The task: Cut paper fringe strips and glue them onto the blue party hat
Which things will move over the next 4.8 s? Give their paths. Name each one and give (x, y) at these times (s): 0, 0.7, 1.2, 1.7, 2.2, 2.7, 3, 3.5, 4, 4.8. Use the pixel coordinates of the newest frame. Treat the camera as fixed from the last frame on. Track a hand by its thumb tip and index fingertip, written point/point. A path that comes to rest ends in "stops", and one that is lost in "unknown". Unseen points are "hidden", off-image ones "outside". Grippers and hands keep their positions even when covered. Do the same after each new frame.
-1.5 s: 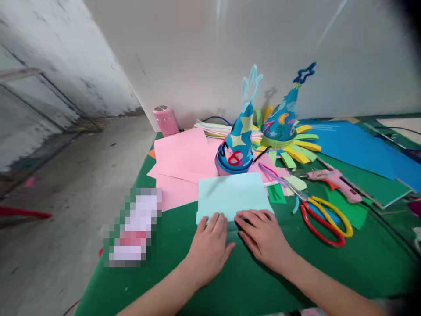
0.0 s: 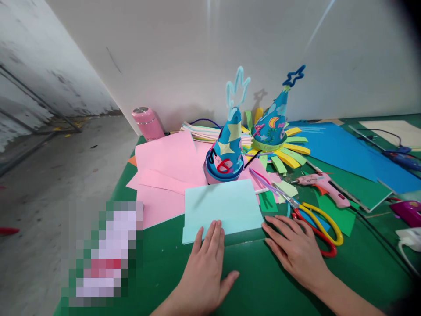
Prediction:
light blue paper sheet: (222, 210) (223, 211) (223, 213) (222, 211) (223, 208) (236, 260) (232, 252) (232, 250) (232, 244) (233, 250)
right hand: (270, 238)/(262, 226) (241, 254)/(232, 235) (240, 251)/(232, 235) (243, 232)/(237, 226) (246, 224)/(243, 221) (245, 219)/(254, 221) (238, 218)/(237, 215) (240, 220)/(239, 216) (245, 217)/(241, 211) (260, 219)/(251, 219)

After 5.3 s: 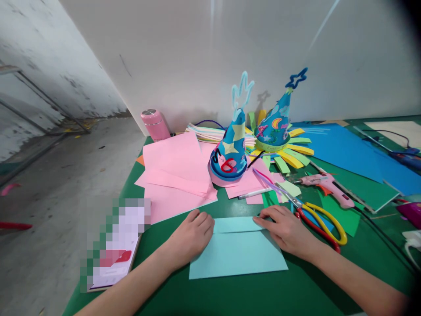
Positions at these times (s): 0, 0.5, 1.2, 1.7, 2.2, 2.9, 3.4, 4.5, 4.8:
light blue paper sheet: (236, 247) (234, 246) (235, 245) (234, 244) (234, 244) (234, 246) (233, 244) (235, 252) (236, 223)
left hand: (207, 230)/(213, 228) (199, 237)/(204, 222) (249, 267)/(239, 223) (249, 265)/(240, 222) (240, 261)/(230, 220) (225, 265)/(218, 224) (238, 271)/(232, 228) (227, 232)/(224, 220) (222, 211)/(217, 217)
right hand: (271, 226)/(254, 220) (264, 239)/(255, 222) (264, 239)/(256, 220) (259, 252)/(251, 225) (237, 259)/(236, 224) (238, 257)/(235, 225) (238, 253)/(233, 223) (250, 232)/(251, 227) (254, 210)/(246, 207)

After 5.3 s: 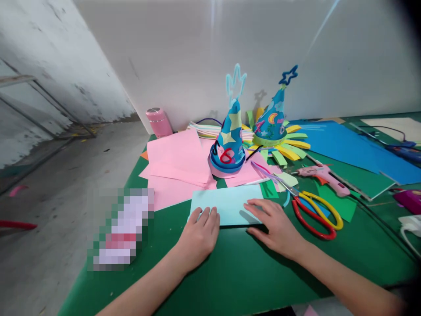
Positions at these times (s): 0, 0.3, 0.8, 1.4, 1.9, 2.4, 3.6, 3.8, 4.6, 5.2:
light blue paper sheet: (230, 205) (231, 208) (232, 208) (229, 210) (231, 209) (235, 208) (234, 241) (232, 232) (231, 209) (229, 209)
left hand: (214, 227)/(220, 218) (222, 227)/(223, 219) (225, 229)/(225, 226) (226, 229)/(223, 234) (225, 229)/(222, 234) (225, 229)/(219, 231) (199, 236)/(208, 229) (197, 237)/(207, 231) (202, 219)/(190, 232) (200, 220)/(188, 233)
right hand: (252, 229)/(245, 209) (260, 232)/(254, 206) (260, 216)/(257, 191) (237, 205)/(237, 193) (248, 196)/(240, 182) (261, 217)/(260, 198) (269, 239)/(259, 227) (268, 234)/(260, 227) (260, 213)/(272, 224) (258, 212)/(271, 222)

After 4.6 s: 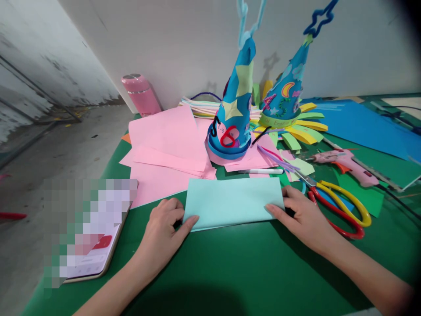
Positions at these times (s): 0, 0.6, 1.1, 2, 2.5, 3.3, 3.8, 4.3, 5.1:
left hand: (196, 217)/(181, 233) (195, 218)/(179, 234) (191, 223)/(179, 236) (186, 234)/(206, 223) (231, 245)/(234, 217) (239, 272)/(238, 220) stops
right hand: (271, 208)/(285, 221) (268, 207)/(285, 219) (269, 207)/(284, 218) (267, 207)/(284, 217) (267, 206)/(282, 215) (267, 204)/(283, 214) (267, 203)/(283, 214) (279, 198)/(279, 193) (247, 253)/(235, 226)

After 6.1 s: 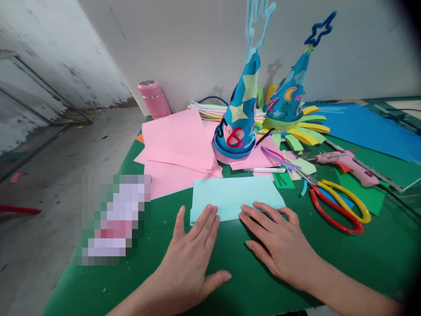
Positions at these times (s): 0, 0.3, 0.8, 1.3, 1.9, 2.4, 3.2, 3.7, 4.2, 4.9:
light blue paper sheet: (236, 199) (236, 200) (238, 199) (237, 198) (235, 196) (234, 197) (233, 196) (234, 189) (239, 199) (230, 211)
left hand: (227, 275)/(225, 223) (207, 275)/(206, 224) (211, 252)/(203, 216) (231, 247)/(230, 213) (238, 264)/(239, 218) (236, 259)/(239, 216) (236, 216)/(231, 213) (233, 205)/(233, 209) (227, 204)/(223, 215) (229, 215)/(217, 206)
right hand: (251, 240)/(240, 219) (251, 241)/(241, 219) (251, 241)/(240, 219) (251, 240)/(240, 220) (262, 246)/(251, 215) (285, 236)/(277, 209) (257, 214)/(248, 208) (250, 208)/(243, 198) (254, 201)/(249, 203) (258, 206)/(253, 211)

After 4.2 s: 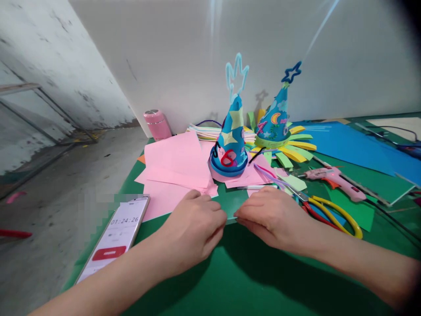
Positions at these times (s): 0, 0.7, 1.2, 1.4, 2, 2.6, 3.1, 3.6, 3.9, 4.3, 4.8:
light blue paper sheet: (230, 219) (219, 232) (212, 236) (209, 262) (223, 274) (217, 267) (227, 215) (231, 227) (232, 226) (230, 220) (231, 218)
left hand: (219, 224)/(216, 235) (216, 236)/(208, 227) (189, 232)/(174, 255) (205, 231)/(188, 252) (218, 226)/(198, 232) (218, 228)/(200, 231) (214, 235)/(218, 233) (214, 257)/(221, 248) (208, 248)/(215, 245) (213, 233)/(210, 245) (213, 220)/(205, 230)
right hand: (244, 220)/(240, 223) (244, 226)/(242, 231) (295, 205)/(284, 204) (290, 223)/(270, 190) (247, 225)/(255, 233) (254, 222)/(256, 224) (260, 234)/(249, 229) (263, 245)/(250, 240) (269, 240)/(257, 233) (266, 236)/(257, 232) (263, 222)/(257, 214)

